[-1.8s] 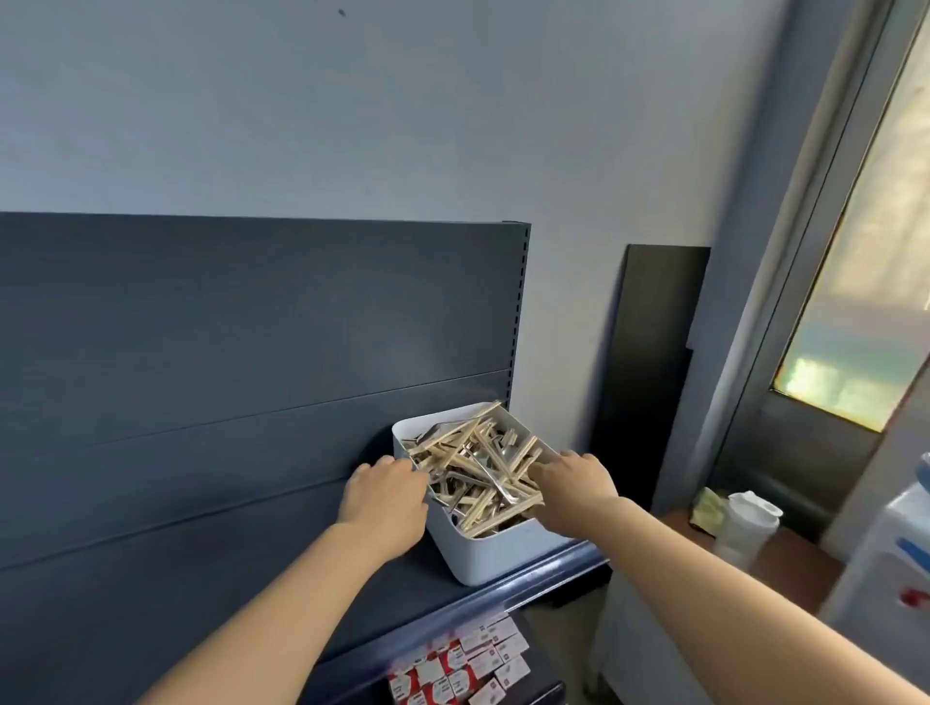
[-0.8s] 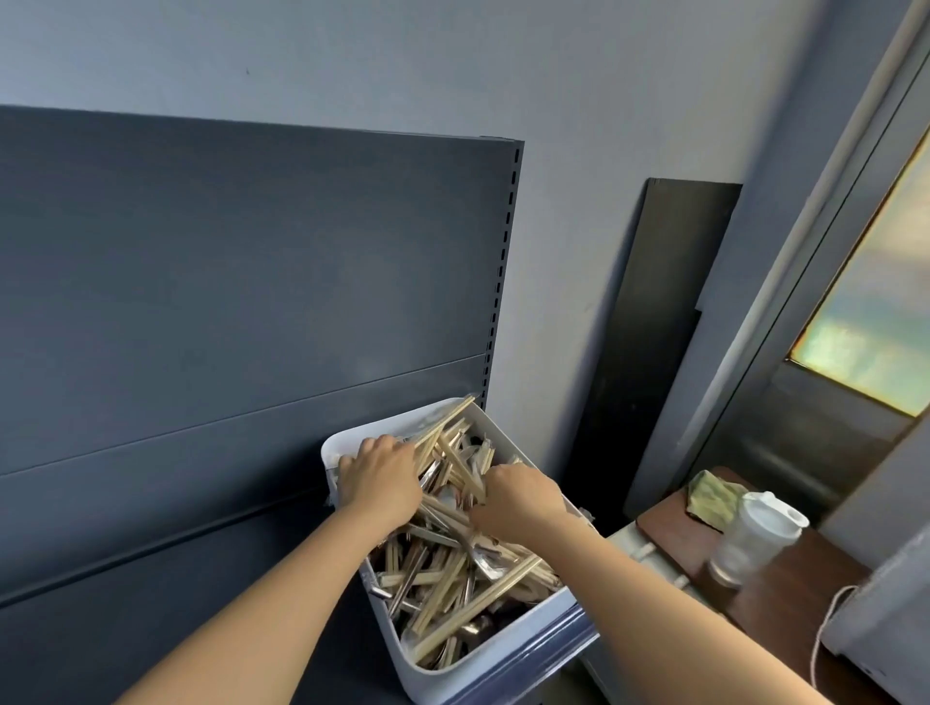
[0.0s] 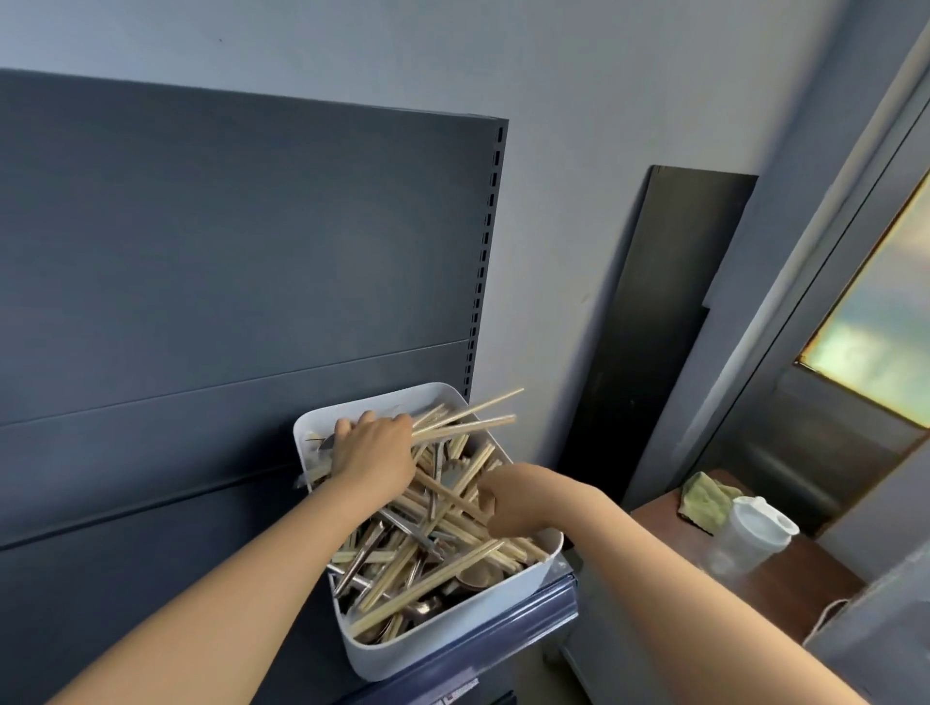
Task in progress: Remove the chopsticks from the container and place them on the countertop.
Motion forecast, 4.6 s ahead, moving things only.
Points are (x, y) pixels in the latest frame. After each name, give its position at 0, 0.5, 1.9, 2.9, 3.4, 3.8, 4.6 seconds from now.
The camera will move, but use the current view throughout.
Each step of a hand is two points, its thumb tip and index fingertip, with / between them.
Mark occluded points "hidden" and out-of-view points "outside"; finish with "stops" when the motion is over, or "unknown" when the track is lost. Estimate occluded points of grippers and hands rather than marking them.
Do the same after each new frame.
bunch of wrapped wooden chopsticks: (411, 439) (408, 503) outside outside outside stops
bunch of wrapped wooden chopsticks: (472, 512) (483, 527) (15, 555) outside stops
left hand: (393, 437)/(402, 429) (428, 515)/(423, 516) outside outside (169, 507)/(197, 478) (383, 509)/(374, 522) (359, 497)/(380, 484)
right hand: (496, 520)/(491, 510) (506, 510)/(513, 503) (77, 558)/(128, 568) (4, 673)/(28, 617) (316, 477)/(313, 450) (466, 494)/(448, 469) (439, 478)/(420, 460)

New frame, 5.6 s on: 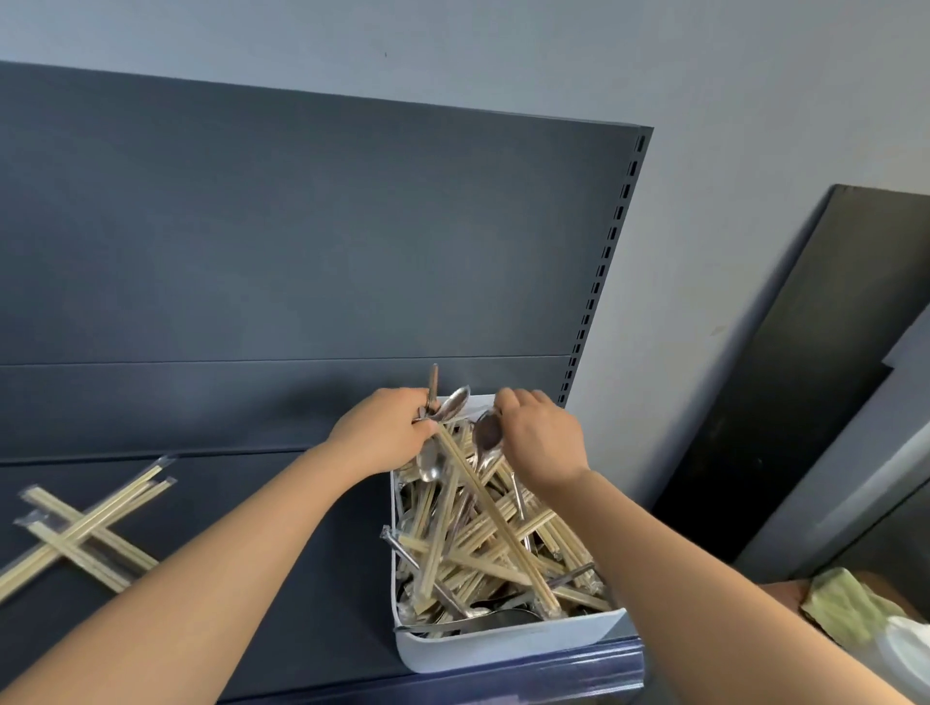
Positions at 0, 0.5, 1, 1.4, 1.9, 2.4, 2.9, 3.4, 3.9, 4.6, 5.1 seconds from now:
bunch of metal spoons: (436, 414) (435, 392) (320, 340) outside outside outside outside outside stops
bunch of metal spoons: (490, 436) (485, 377) (400, 328) (8, 437) outside outside outside outside stops
left hand: (434, 415)/(441, 404) (431, 398)/(427, 427) (315, 353)/(323, 381) outside outside outside outside outside outside (286, 552)/(316, 528) (427, 496)/(471, 516)
right hand: (512, 417)/(502, 409) (524, 336)/(523, 347) (458, 280)/(450, 284) (69, 380)/(55, 384) outside outside outside outside outside (336, 629)/(388, 593) (520, 577)/(517, 534)

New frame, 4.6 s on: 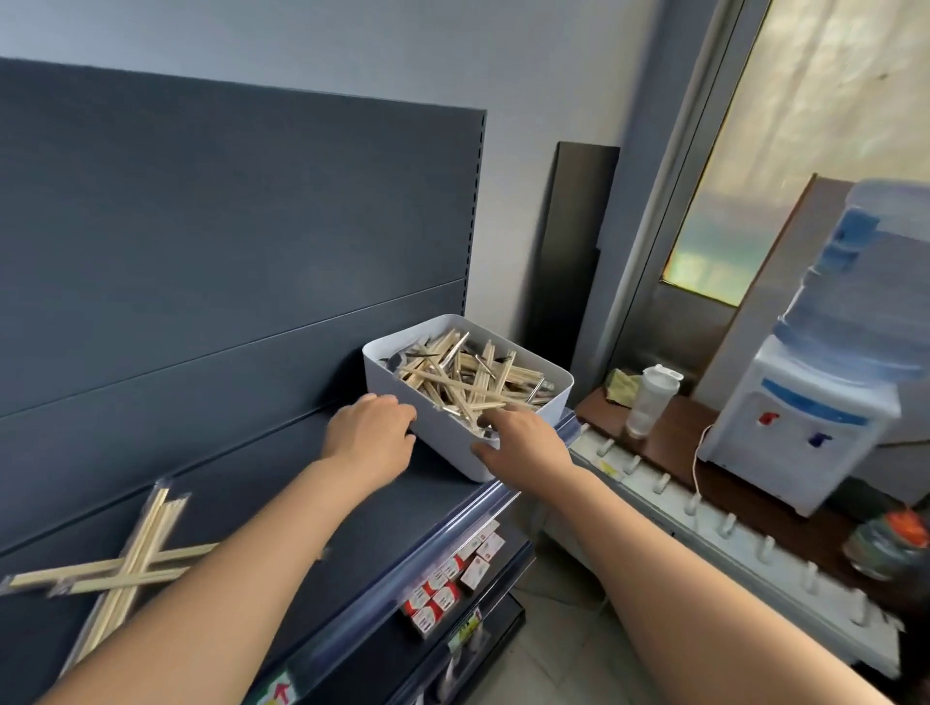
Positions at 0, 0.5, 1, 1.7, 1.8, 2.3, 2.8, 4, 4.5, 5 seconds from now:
bunch of wrapped wooden chopsticks: hidden hidden (442, 405) (428, 335) (411, 303) (305, 304) (110, 591) (69, 594) stops
bunch of wrapped wooden chopsticks: hidden hidden (487, 397) (475, 383) (483, 364) (422, 269) (293, 489) (232, 539) stops
bunch of metal spoons: hidden hidden hidden hidden hidden hidden hidden hidden (482, 354) (497, 370)
left hand: (414, 421)/(414, 408) (443, 383)/(471, 385) (444, 371)/(460, 375) (449, 331)/(470, 324) (448, 308)/(466, 299) (388, 282)/(404, 272) (187, 529)/(168, 484) (362, 384)/(355, 375) (408, 368)/(415, 375) (451, 364)/(450, 364)
right hand: (471, 440)/(479, 417) (520, 396)/(500, 383) (510, 387)/(486, 384) (491, 380)/(487, 381) (488, 364)/(492, 363) (445, 292)/(452, 308) (267, 484)/(304, 475) (418, 367)/(413, 362) (489, 364)/(487, 361) (476, 337)/(482, 343)

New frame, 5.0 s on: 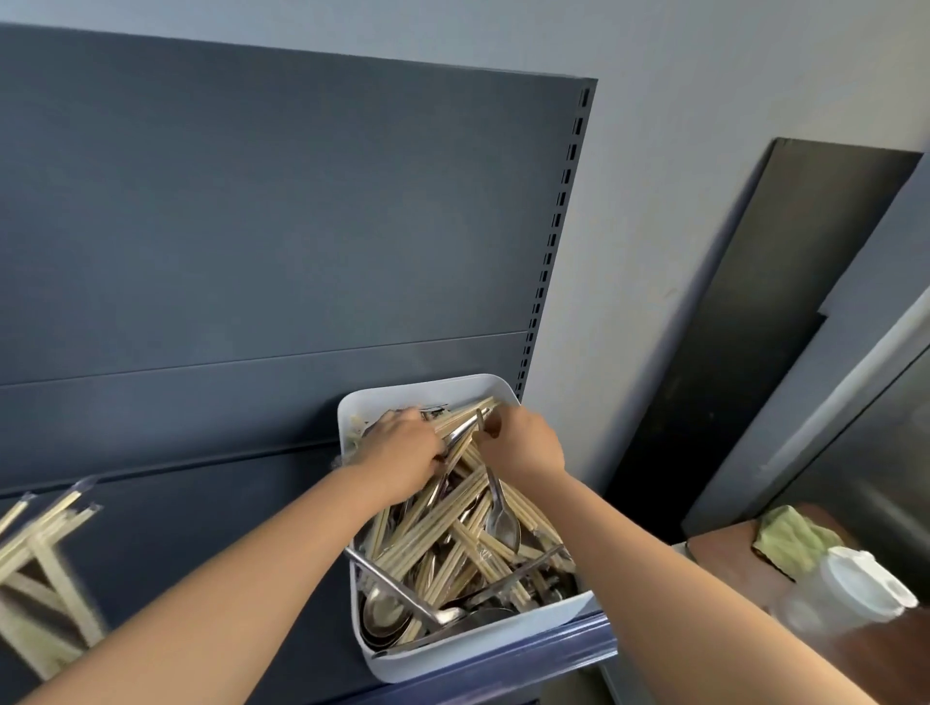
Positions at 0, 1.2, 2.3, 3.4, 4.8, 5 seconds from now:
bunch of metal spoons: (443, 443) (426, 430) (35, 457) outside outside outside
bunch of metal spoons: (497, 494) (505, 490) (118, 520) outside outside outside
left hand: (438, 458)/(445, 455) (417, 423)/(428, 429) (11, 476)/(25, 469) outside outside outside
right hand: (487, 432)/(490, 445) (501, 425)/(500, 438) (96, 405)/(120, 303) outside outside outside

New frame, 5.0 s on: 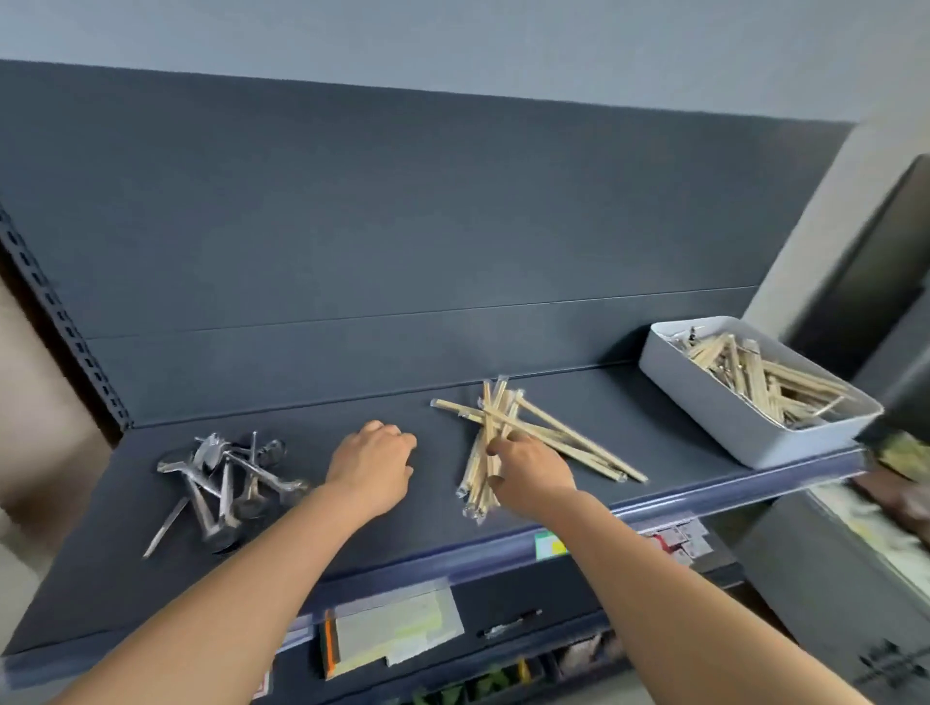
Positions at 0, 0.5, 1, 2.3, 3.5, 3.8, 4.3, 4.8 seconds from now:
bunch of wrapped wooden chopsticks: hidden hidden hidden (690, 361) (557, 383) (488, 417) (470, 451) (463, 434)
bunch of wrapped wooden chopsticks: hidden hidden hidden (772, 366) (651, 366) (547, 399) (519, 430) (529, 445)
left hand: (413, 456)/(413, 438) (648, 423)/(643, 409) (740, 374)/(734, 373) (712, 358)/(705, 358) (617, 375)/(628, 381) (523, 428)/(530, 430) (510, 463)/(480, 426) (592, 385)/(576, 365)
right hand: (497, 472)/(491, 447) (725, 438)/(714, 416) (792, 403)/(789, 397) (767, 356)/(764, 356) (642, 370)/(655, 373) (546, 415)/(554, 412) (530, 440)/(525, 422) (629, 384)/(621, 360)

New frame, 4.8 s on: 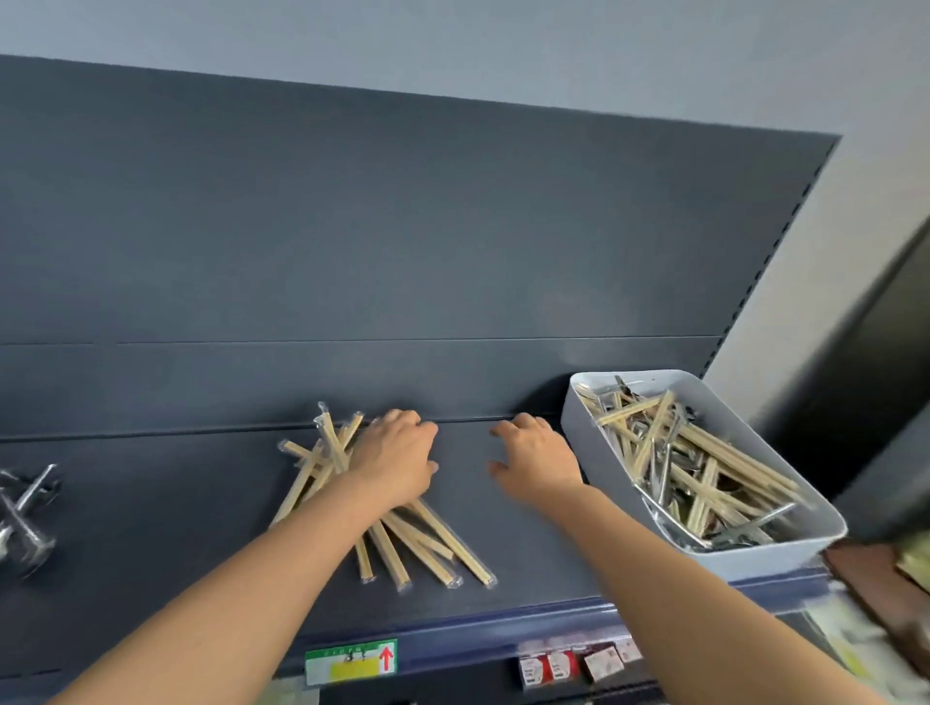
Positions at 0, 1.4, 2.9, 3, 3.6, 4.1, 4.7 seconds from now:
bunch of metal spoons: hidden (694, 451) (337, 437) (229, 474) outside outside outside
bunch of metal spoons: hidden (701, 468) (413, 481) (339, 512) (32, 529) (89, 480) (66, 482)
left hand: (438, 455)/(433, 425) (654, 465)/(643, 463) (337, 443)/(366, 460) (243, 472)/(280, 495) outside outside (7, 510)/(16, 494)
right hand: (490, 458)/(494, 423) (734, 455)/(724, 455) (417, 492)/(454, 501) (338, 509)/(381, 526) (38, 531)/(50, 568) (99, 475)/(109, 487) (113, 485)/(138, 462)

